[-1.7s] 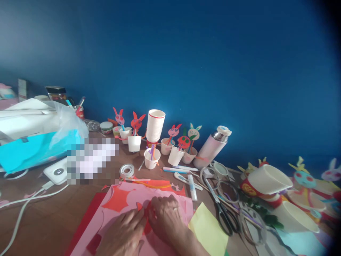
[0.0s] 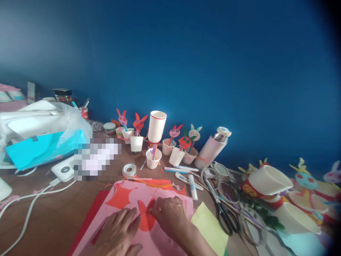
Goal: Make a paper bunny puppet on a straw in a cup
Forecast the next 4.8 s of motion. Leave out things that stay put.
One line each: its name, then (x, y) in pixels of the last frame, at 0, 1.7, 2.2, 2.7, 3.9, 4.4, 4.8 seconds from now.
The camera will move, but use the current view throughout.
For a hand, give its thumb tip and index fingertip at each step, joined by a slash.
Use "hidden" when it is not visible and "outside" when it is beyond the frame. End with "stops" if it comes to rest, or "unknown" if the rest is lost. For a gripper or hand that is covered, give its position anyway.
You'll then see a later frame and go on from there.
red paper bunny head cutout: (147, 219) (146, 219) (146, 220) (151, 210) (150, 185) (154, 193) (154, 192)
right hand: (156, 210)/(157, 212) (162, 205)/(158, 209) (160, 206)/(151, 201) (164, 195)/(164, 199) (158, 185)/(159, 192) (163, 192)/(165, 195) (163, 190)/(165, 196)

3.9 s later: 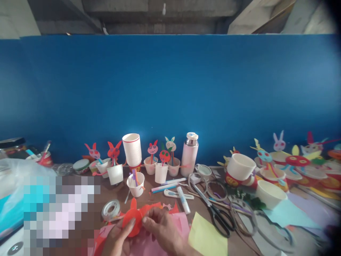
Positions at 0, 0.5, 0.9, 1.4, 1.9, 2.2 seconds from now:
red paper bunny head cutout: (133, 221) (139, 229) (139, 228) (138, 232) (136, 226) (138, 222)
left hand: (139, 217)/(142, 214) (139, 217)/(140, 221) (138, 219)/(138, 221) (136, 219)/(133, 231) (134, 216)/(133, 225) (130, 213)/(131, 219)
right hand: (141, 218)/(146, 225) (150, 223)/(153, 226) (149, 220)/(153, 227) (147, 221)/(152, 229) (143, 224)/(146, 230) (145, 220)/(149, 230)

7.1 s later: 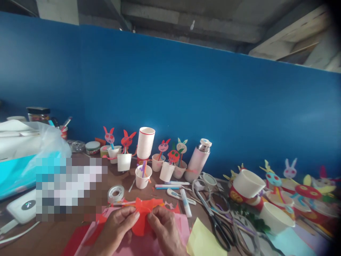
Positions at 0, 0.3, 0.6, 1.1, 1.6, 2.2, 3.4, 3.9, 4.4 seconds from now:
red paper bunny head cutout: (141, 220) (139, 223) (141, 221) (143, 217) (145, 211) (145, 208) (136, 208) (135, 203) (131, 198)
pink paper sheet: (140, 245) (140, 245) (140, 245) (140, 245) (140, 245) (140, 245) (140, 245) (140, 245) outside
left hand: (141, 209)/(136, 225) (140, 208)/(132, 223) (140, 208)/(132, 223) (142, 211)/(135, 227) (141, 210)/(135, 228) (139, 204)/(133, 228) (133, 202)/(133, 214) (131, 200)/(130, 203) (125, 198)/(123, 200)
right hand: (147, 211)/(151, 226) (147, 213)/(149, 227) (148, 211)/(150, 226) (150, 210)/(151, 226) (150, 210)/(149, 223) (148, 216)/(150, 226) (154, 205)/(153, 222) (174, 199)/(172, 205) (164, 220)/(162, 213)

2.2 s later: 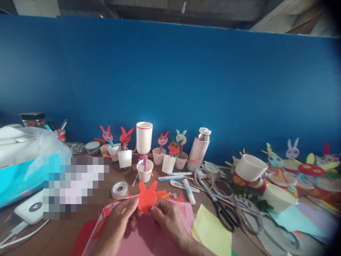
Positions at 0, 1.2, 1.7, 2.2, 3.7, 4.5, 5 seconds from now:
red paper bunny head cutout: (147, 200) (138, 201) (138, 197) (133, 192) (118, 186) (119, 188) (115, 187)
pink paper sheet: (144, 236) (144, 236) (144, 236) (148, 248) outside outside outside
left hand: (141, 197)/(137, 219) (135, 196)/(136, 207) (133, 194)/(133, 197) (127, 192)/(126, 195) (115, 185)/(111, 194) stops
right hand: (151, 207)/(154, 217) (156, 196)/(156, 213) (176, 190)/(174, 195) (168, 209)/(165, 203) (167, 231)/(163, 234) unknown

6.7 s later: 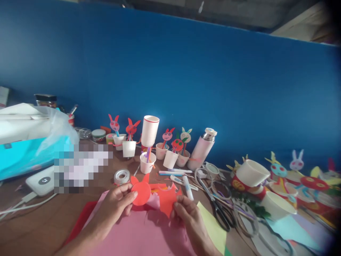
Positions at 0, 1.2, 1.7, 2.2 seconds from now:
red paper bunny head cutout: (141, 193) (147, 209) hidden hidden
jagged red paper scrap: (168, 201) (165, 221) stops
left hand: (137, 190)/(135, 200) (144, 204)/(137, 217) unknown
right hand: (174, 201)/(173, 208) (201, 185)/(196, 185) (217, 177)/(216, 183) (203, 183)/(201, 187)

